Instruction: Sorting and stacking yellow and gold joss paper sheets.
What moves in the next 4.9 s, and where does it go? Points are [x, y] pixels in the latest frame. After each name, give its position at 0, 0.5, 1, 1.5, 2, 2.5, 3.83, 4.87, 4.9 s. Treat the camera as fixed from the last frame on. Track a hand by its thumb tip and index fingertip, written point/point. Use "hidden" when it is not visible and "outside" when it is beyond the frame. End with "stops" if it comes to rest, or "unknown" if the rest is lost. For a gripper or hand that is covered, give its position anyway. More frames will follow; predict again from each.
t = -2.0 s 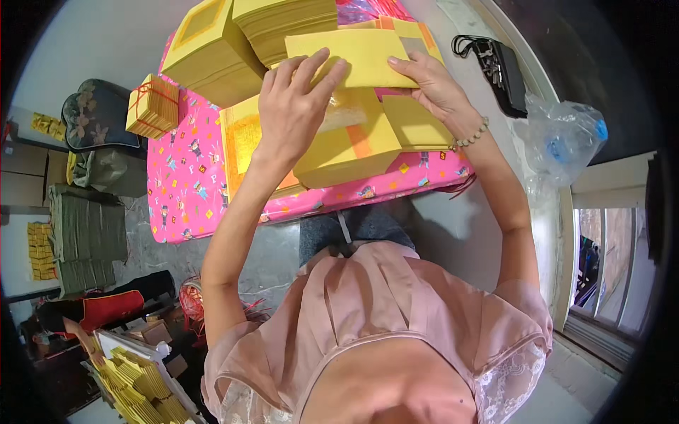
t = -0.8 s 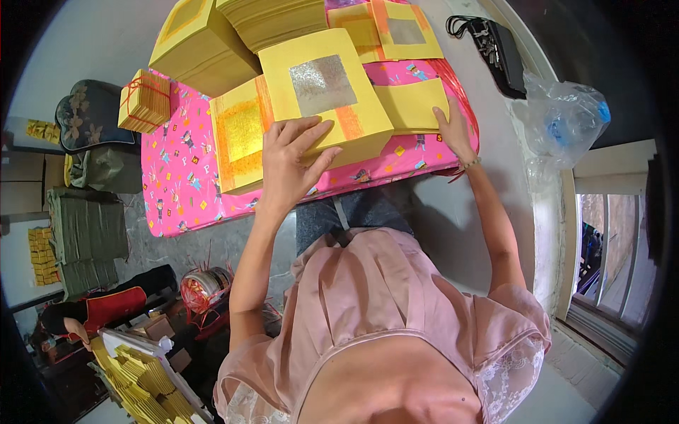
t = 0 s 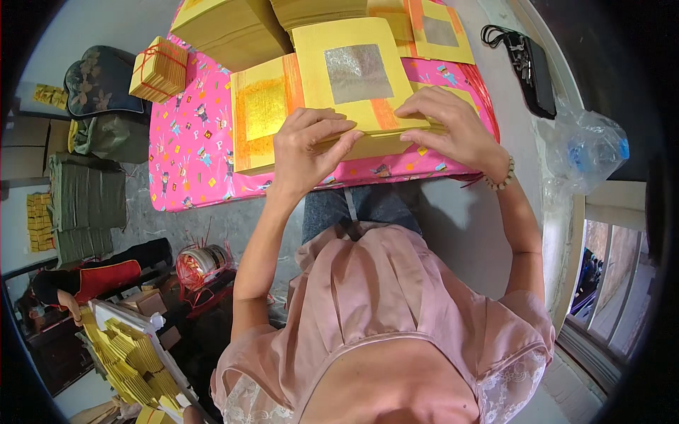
yellow joss paper sheets with silver foil: [356, 74] [354, 72] [353, 69] [332, 38] [339, 33] [336, 34] [339, 28] [338, 39] [338, 39]
left hand: [354, 136]/[347, 124] [349, 132]/[347, 126] [349, 129]/[345, 124] [348, 96]/[344, 63] [380, 112]/[368, 60] [377, 107]/[369, 57] [371, 110]/[366, 63] [334, 110]/[338, 71] [333, 109]/[337, 70]
right hand: [408, 133]/[405, 112] [405, 133]/[406, 120] [404, 127]/[405, 119] [395, 75]/[393, 67] [367, 24]/[369, 22] [343, 28]/[342, 25] [370, 65]/[378, 62] [368, 75]/[377, 69] [368, 75]/[377, 69]

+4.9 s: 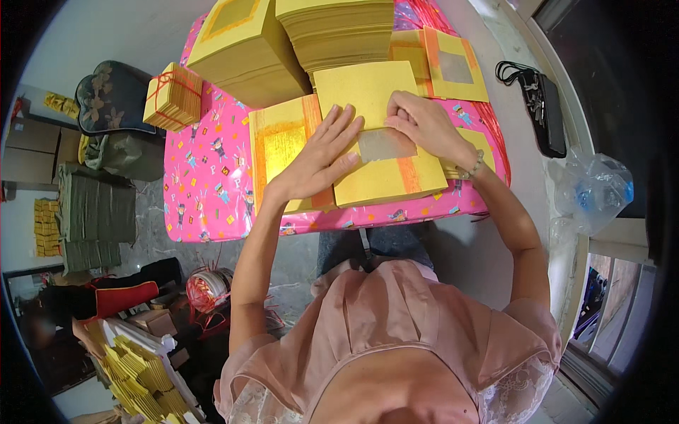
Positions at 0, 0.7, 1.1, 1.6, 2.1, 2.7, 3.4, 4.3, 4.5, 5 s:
yellow joss paper sheets with silver foil: [366, 96] [366, 85] [411, 98] [464, 139] [452, 146] [452, 147] [453, 144] [464, 146] stops
left hand: [356, 160]/[360, 118] [350, 118]/[370, 98] [382, 128]/[413, 110] [379, 185]/[389, 159] [382, 187]/[388, 163] [379, 186]/[387, 164] [380, 190]/[386, 166] [376, 191]/[374, 180] [376, 186]/[372, 179] [376, 182]/[371, 178]
right hand: [389, 123]/[398, 117] [391, 118]/[387, 99] [448, 99]/[437, 91] [492, 148]/[490, 136] [475, 150]/[480, 141] [475, 155]/[487, 139] [476, 150]/[482, 137] [429, 187]/[427, 174] [429, 184]/[428, 176] [428, 180]/[428, 175]

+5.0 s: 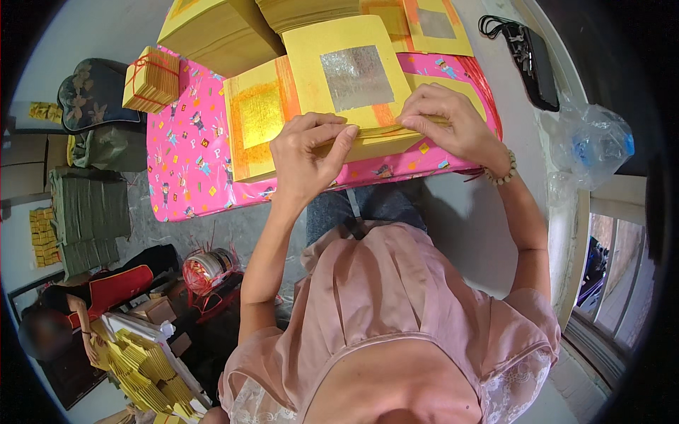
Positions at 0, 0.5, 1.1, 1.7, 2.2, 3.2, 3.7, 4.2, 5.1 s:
yellow joss paper sheets with silver foil: [358, 77] [356, 76] [338, 53] [343, 49] [346, 54] [338, 46] [339, 48] [338, 51] [338, 43]
left hand: [351, 129]/[347, 126] [349, 125]/[343, 122] [341, 105]/[336, 66] [369, 105]/[356, 55] unknown
right hand: [408, 124]/[408, 120] [408, 130]/[407, 118] [381, 60]/[369, 45] [349, 23]/[346, 18] [337, 30]/[332, 24] [365, 67]/[372, 63] [367, 70]/[375, 64] [366, 78]/[378, 73] [364, 73]/[368, 58]

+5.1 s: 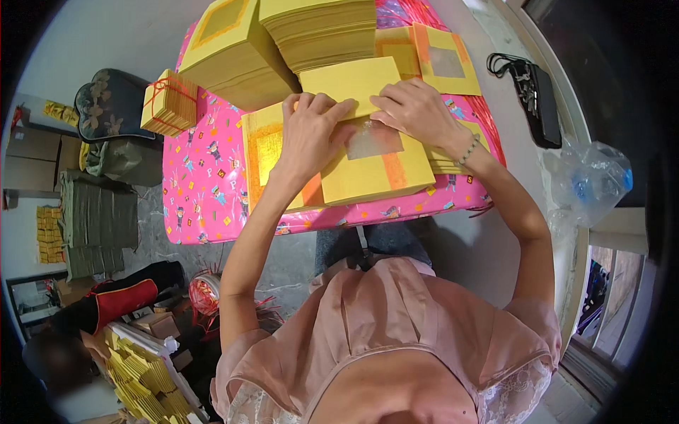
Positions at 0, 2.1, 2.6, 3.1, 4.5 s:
yellow joss paper sheets with silver foil: [351, 87] [446, 142] [437, 143] [435, 143] [451, 132]
left hand: [346, 125]/[351, 103] [439, 198]/[444, 163] [444, 205]/[443, 163] [447, 210]/[445, 165] [374, 185]/[372, 178]
right hand: [376, 118]/[379, 104] [472, 149]/[479, 136] [447, 151]/[450, 126] [450, 147]/[451, 123] [410, 172]/[413, 168]

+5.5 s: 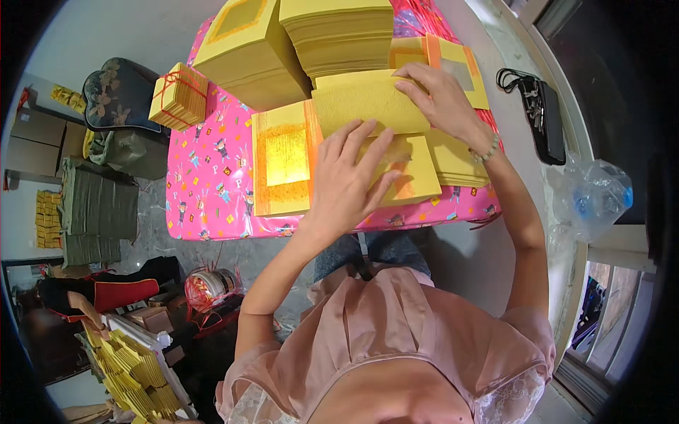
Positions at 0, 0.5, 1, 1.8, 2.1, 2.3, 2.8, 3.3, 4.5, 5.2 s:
yellow joss paper sheets with silver foil: [370, 103] [369, 102] [370, 104] [367, 101] [367, 100] [367, 99] [364, 102] [366, 99] [458, 139] [457, 148]
left hand: [390, 172]/[390, 131] [397, 164]/[383, 111] [396, 163]/[385, 112] [395, 168]/[382, 121] [394, 169]/[382, 121] [394, 166]/[383, 118] [362, 172]/[361, 131] [362, 155]/[362, 122] [444, 236]/[466, 222] [443, 242]/[460, 215]
right hand: [399, 85]/[401, 78] [385, 71]/[387, 63] [365, 80]/[363, 75] [387, 118]/[394, 114] [390, 125]/[398, 122] [392, 126]/[399, 121] [389, 133]/[398, 129] [393, 130]/[391, 109] [484, 150]/[482, 138] [479, 160]/[486, 148]

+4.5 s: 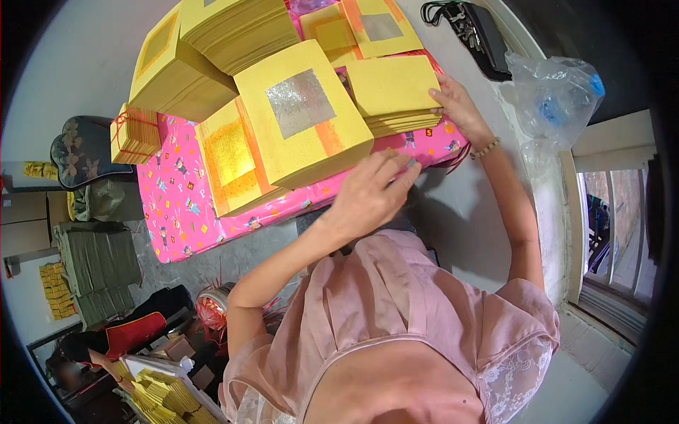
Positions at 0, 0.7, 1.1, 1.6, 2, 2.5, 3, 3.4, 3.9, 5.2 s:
yellow joss paper sheets with silver foil: [394, 85] [398, 95] [395, 95] [373, 89] stops
yellow joss paper sheets with silver foil: [300, 104] [300, 104] [300, 104] [300, 104] [290, 106] [289, 106] [289, 106] [286, 104] [273, 79] [282, 78]
left hand: [399, 184]/[416, 162] [407, 192]/[416, 159] [378, 199]/[389, 171] [319, 171]/[311, 148] [313, 161]/[309, 153] [312, 155]/[308, 154] [311, 155]/[308, 154] [306, 149]/[301, 146] [325, 138]/[310, 96] [324, 126]/[303, 85]
right hand: [427, 89]/[423, 77] [428, 100]/[432, 87] [431, 101]/[436, 79] [378, 128]/[372, 104] [357, 141]/[358, 132] [355, 136]/[358, 132] [353, 135]/[358, 131] [348, 140]/[341, 122] [307, 55]/[308, 47] [279, 60]/[279, 56]

